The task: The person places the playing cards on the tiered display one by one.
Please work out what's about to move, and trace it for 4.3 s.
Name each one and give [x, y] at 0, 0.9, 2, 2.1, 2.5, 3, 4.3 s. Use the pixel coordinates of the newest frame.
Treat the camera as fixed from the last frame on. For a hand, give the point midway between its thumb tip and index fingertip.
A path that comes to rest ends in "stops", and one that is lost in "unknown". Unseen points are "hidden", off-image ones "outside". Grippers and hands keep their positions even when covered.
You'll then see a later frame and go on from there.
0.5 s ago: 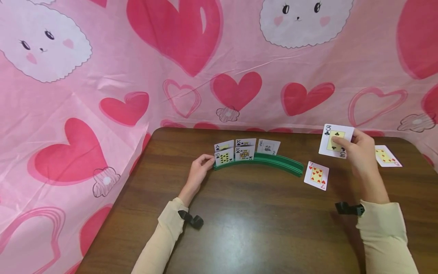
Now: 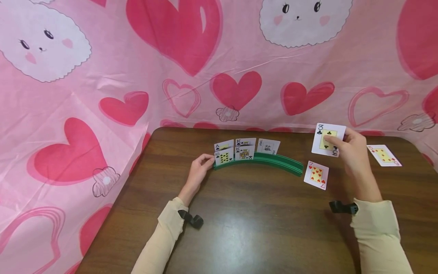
three of clubs playing card: [328, 140] [304, 145] [281, 152] [280, 152] [276, 153] [272, 155] [269, 154]
right hand: [330, 132] [306, 138] [285, 146] [283, 147] [279, 149] [275, 151] [272, 152]

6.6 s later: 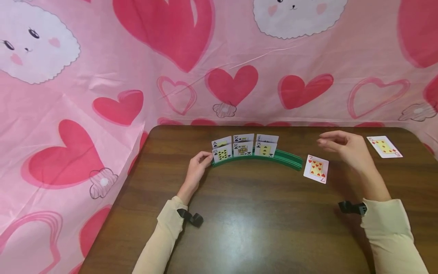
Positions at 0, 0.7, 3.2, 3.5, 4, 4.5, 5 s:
seven of hearts playing card: [316, 169] [316, 169] hidden [353, 134] [351, 134] [348, 133] [345, 133]
right hand: [324, 139] [326, 157] unknown

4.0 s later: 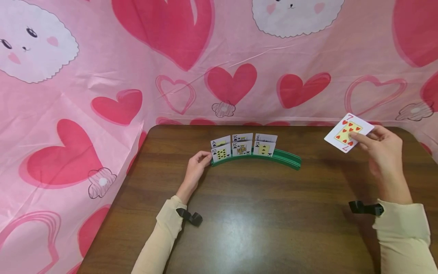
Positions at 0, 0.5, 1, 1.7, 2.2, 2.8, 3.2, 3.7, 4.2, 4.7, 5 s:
seven of hearts playing card: [349, 133] [346, 132] [343, 132] [335, 134] [329, 136] [321, 138] [315, 140] [308, 143] [301, 144] [296, 145] [295, 145]
right hand: [359, 130] [356, 129] [352, 130] [343, 130] [338, 131] [331, 135] [324, 136] [317, 139] [310, 142] [304, 144] [302, 144]

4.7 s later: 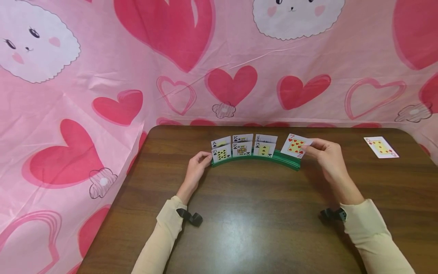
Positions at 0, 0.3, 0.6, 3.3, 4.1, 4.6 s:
five of diamonds playing card: [381, 148] [381, 148] [381, 148] [381, 147] [380, 144] [395, 138]
right hand: [304, 145] [302, 145] [300, 145] [404, 150] [394, 150] [405, 149]

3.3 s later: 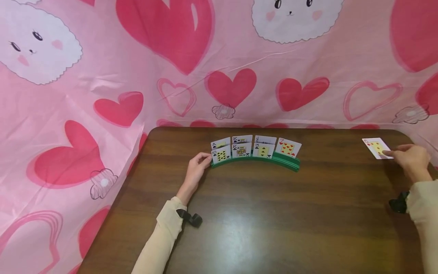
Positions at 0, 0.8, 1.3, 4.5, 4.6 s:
five of diamonds playing card: [378, 148] [377, 146] [392, 139] hidden hidden
right hand: [401, 151] [392, 151] [403, 150] unknown

